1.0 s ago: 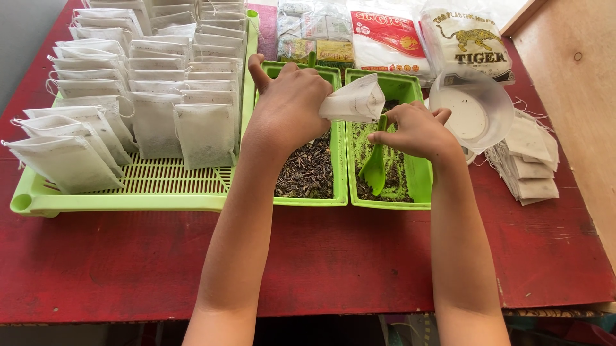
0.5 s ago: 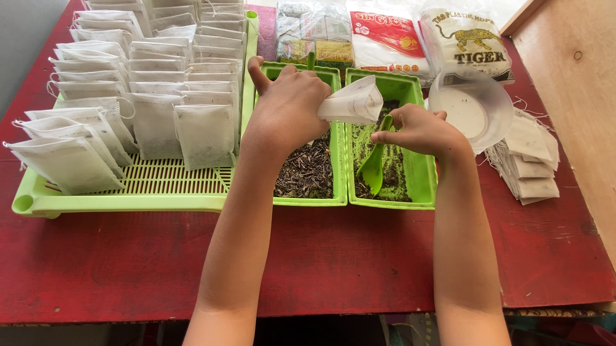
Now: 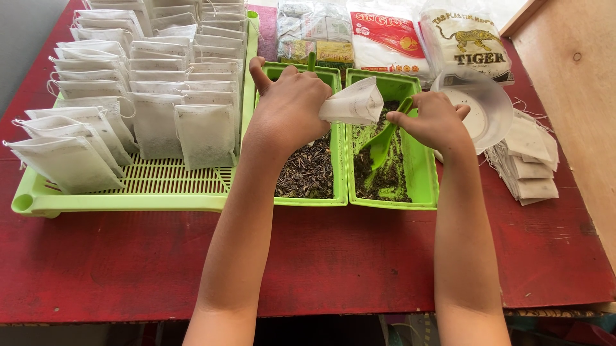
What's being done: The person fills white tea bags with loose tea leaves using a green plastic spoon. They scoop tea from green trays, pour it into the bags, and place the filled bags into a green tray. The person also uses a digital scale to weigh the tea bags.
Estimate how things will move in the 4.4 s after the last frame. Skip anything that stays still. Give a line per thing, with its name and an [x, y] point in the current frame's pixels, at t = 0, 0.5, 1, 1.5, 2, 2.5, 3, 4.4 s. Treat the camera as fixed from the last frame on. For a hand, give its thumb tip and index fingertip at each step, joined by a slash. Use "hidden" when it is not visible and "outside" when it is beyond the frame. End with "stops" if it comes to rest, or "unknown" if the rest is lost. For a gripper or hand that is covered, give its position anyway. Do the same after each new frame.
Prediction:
white drawstring tea bag: [352, 104] [353, 106] [351, 110] [343, 125] [346, 129] [355, 121] [349, 111] [345, 113]
green plastic spoon: [385, 136] [373, 157] [379, 154] [400, 130] [421, 105] [418, 97] [409, 93] [396, 158]
left hand: [313, 120]/[319, 119] [314, 120]/[320, 121] [310, 125]/[319, 127] [305, 131]/[311, 130] [307, 140]/[312, 134] [337, 145]/[323, 140] [341, 139]/[327, 128] [331, 133]/[319, 122]
right hand: [387, 114]/[412, 123] [367, 143]/[381, 145] [375, 136]/[410, 130] [413, 112]/[421, 119] [439, 76]/[441, 81] [436, 69]/[445, 75] [418, 89]/[425, 87] [398, 151]/[416, 154]

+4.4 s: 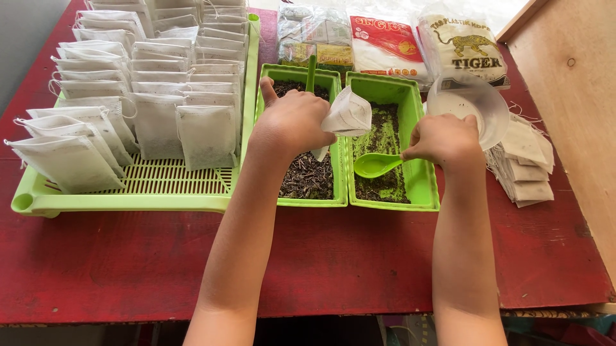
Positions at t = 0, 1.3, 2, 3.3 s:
white drawstring tea bag: [346, 115] [363, 116] [370, 95] [380, 63]
left hand: [332, 135]/[319, 124] [364, 102]/[357, 108] [363, 108]/[352, 77] [355, 112]/[348, 114]
right hand: [397, 153]/[415, 157] [371, 104]/[370, 99] [406, 81]/[405, 81] [372, 111]/[375, 107]

